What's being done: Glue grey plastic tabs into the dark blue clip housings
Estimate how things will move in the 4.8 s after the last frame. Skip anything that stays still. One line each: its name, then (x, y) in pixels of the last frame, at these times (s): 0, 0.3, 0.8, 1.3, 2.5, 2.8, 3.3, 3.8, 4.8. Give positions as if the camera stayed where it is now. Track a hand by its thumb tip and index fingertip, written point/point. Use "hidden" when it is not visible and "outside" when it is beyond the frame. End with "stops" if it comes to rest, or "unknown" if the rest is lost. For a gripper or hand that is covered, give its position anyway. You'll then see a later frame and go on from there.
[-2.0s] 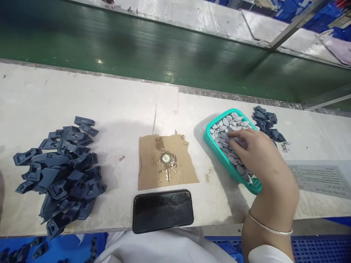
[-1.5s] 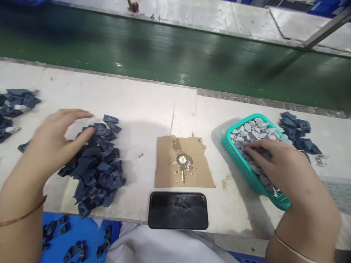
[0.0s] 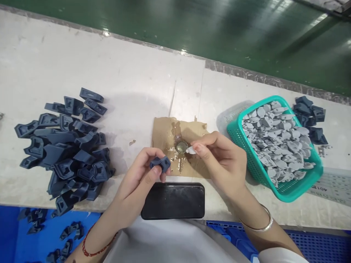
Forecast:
dark blue clip housing: (160, 164) (164, 163) (165, 164) (164, 162) (187, 100) stops
grey plastic tab: (191, 150) (188, 156) (178, 159) (172, 159) (197, 104) stops
dark blue clip housing: hidden hidden hidden hidden (141, 171) (160, 163) (167, 173) (165, 162) (169, 160)
grey plastic tab: hidden hidden hidden hidden hidden hidden (274, 131) (197, 139) (186, 153)
left hand: (158, 163)/(164, 162) (163, 162)/(173, 159) (164, 162)/(176, 159) (164, 159)/(173, 163) (134, 176)/(141, 158) (161, 166)/(166, 162) (163, 169)/(169, 167) (168, 162)/(174, 160) (169, 160)/(179, 163)
right hand: (191, 145)/(191, 151) (189, 147)/(189, 155) (179, 153)/(180, 162) (173, 155)/(173, 163) (264, 137)/(256, 130) (247, 127)/(241, 128) (263, 125)/(251, 124) (187, 138)/(191, 138) (185, 143)/(189, 153)

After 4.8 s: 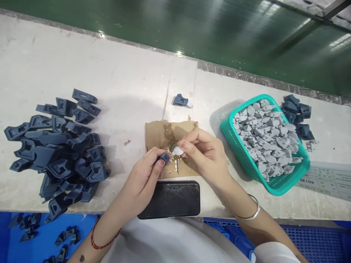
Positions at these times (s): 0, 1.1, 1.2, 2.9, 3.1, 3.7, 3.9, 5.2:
dark blue clip housing: (163, 159) (161, 158) (161, 160) (184, 116) stops
grey plastic tab: (178, 150) (167, 155) (167, 155) (187, 108) stops
dark blue clip housing: hidden hidden hidden hidden (120, 170) (150, 162) (152, 162) (158, 159)
grey plastic tab: hidden hidden hidden hidden hidden hidden (258, 122) (180, 146)
right hand: (177, 141)/(183, 151) (168, 149)/(170, 159) (168, 152)/(166, 154) (239, 118)/(228, 113) (248, 132)/(239, 128) (247, 125)/(243, 126) (258, 118)/(255, 118) (183, 149)/(179, 148)

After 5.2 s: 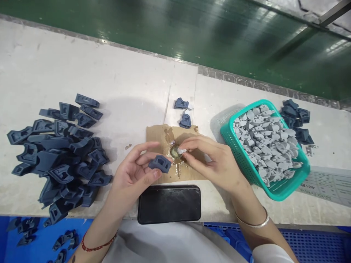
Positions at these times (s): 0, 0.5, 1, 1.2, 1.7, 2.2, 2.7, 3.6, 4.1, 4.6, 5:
dark blue clip housing: (160, 164) (162, 166) (160, 164) (162, 166) (162, 166) (162, 166) (166, 175) (191, 123) (187, 115) stops
grey plastic tab: (182, 150) (180, 154) (185, 151) (182, 156) (174, 161) (171, 162) (174, 164) (202, 121) hidden hidden hidden
dark blue clip housing: hidden hidden hidden hidden hidden hidden hidden hidden (96, 161) (120, 163) (151, 174)
left hand: (162, 166)/(160, 146) (165, 169)/(161, 150) (164, 166)/(157, 167) (169, 170)/(161, 170) (169, 170)/(162, 170) (166, 169)/(162, 171) (173, 171)/(163, 172) (118, 172)/(114, 158) (101, 167)/(102, 151) (125, 167)/(126, 155) (151, 172)/(156, 166)
right hand: (184, 153)/(180, 153) (183, 157)/(177, 157) (185, 153)/(184, 150) (182, 157)/(182, 153) (174, 163)/(173, 160) (173, 164)/(172, 167) (160, 178)/(156, 151) (179, 127)/(191, 104) (199, 119)/(202, 98) (245, 134)/(240, 127) (244, 128)/(238, 123)

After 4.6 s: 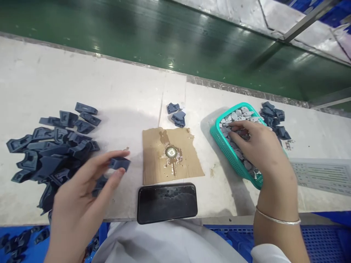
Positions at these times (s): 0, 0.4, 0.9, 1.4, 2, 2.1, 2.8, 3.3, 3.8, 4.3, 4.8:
dark blue clip housing: (119, 164) (148, 173) (151, 170) (154, 167) (156, 165) (156, 165) (157, 165) (156, 165) (169, 176) (173, 173) (146, 127)
grey plastic tab: hidden hidden (229, 130) (183, 146) (175, 152) (177, 150) (165, 157) (163, 159) (170, 162) (174, 160) (151, 116)
left hand: (124, 166)/(124, 156) (148, 170)/(153, 166) (155, 172)/(158, 160) (161, 169)/(160, 161) (161, 167)/(161, 161) (161, 167)/(162, 159) (162, 167)/(164, 160) (162, 167)/(164, 159) (173, 165)/(182, 168) (178, 165)/(181, 169) (155, 133)/(146, 124)
right hand: (230, 133)/(226, 127) (230, 128)/(225, 124) (227, 132)/(220, 128) (180, 150)/(175, 145) (171, 156)/(170, 157) (173, 152)/(173, 152) (164, 158)/(163, 158) (161, 159)/(159, 161) (163, 173)/(159, 159) (165, 171)/(164, 155) (230, 127)/(224, 120)

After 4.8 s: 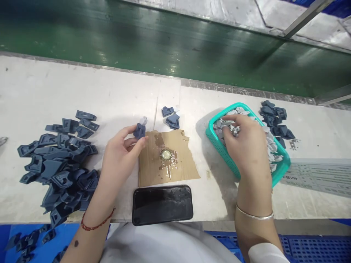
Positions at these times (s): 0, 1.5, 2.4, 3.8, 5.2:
dark blue clip housing: (139, 131) (140, 120) stops
grey plastic tab: (144, 121) (145, 113) stops
dark blue clip housing: hidden (115, 146) (149, 167) (152, 175) (142, 130)
grey plastic tab: hidden (209, 130) (166, 157) (161, 170) (217, 129)
left hand: (149, 137)/(141, 128) (126, 139)/(117, 139) (155, 169)/(157, 163) (156, 174)/(163, 174) (138, 139)/(140, 123)
right hand: (225, 128)/(218, 121) (210, 129)/(209, 128) (166, 157)/(164, 162) (154, 178)/(148, 164) (221, 132)/(215, 128)

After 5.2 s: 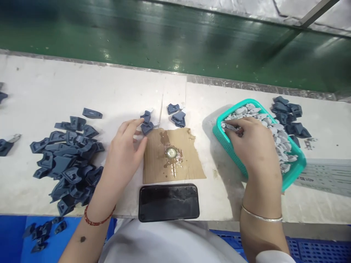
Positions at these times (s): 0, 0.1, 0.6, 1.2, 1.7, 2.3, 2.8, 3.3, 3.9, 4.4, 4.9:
grey plastic tab: (225, 126) (155, 125) stops
dark blue clip housing: (92, 113) (92, 113) (93, 115) (132, 148) (151, 167) (154, 163) (157, 165) (159, 166) (158, 168) (157, 169) (169, 176)
grey plastic tab: hidden (226, 127) (235, 120) (192, 144) (187, 148) hidden hidden (167, 158) (164, 161) (161, 159) (172, 162)
left hand: (143, 137)/(145, 120) (137, 135)/(137, 120) (95, 121)/(93, 105) (139, 147)/(140, 144) (153, 166)/(155, 158) (158, 166)/(160, 160) (161, 168)/(160, 162) (165, 168)/(163, 164) (164, 168)/(164, 166) (163, 168)/(166, 169) (179, 167)/(181, 180)
right hand: (229, 130)/(222, 125) (229, 131)/(224, 127) (237, 121)/(237, 116) (193, 132)/(186, 142) (180, 136)/(176, 151) (170, 149)/(175, 157) (168, 153)/(174, 162) (166, 150)/(174, 159) (161, 157)/(170, 168) (153, 184)/(150, 149) (164, 175)/(163, 158)

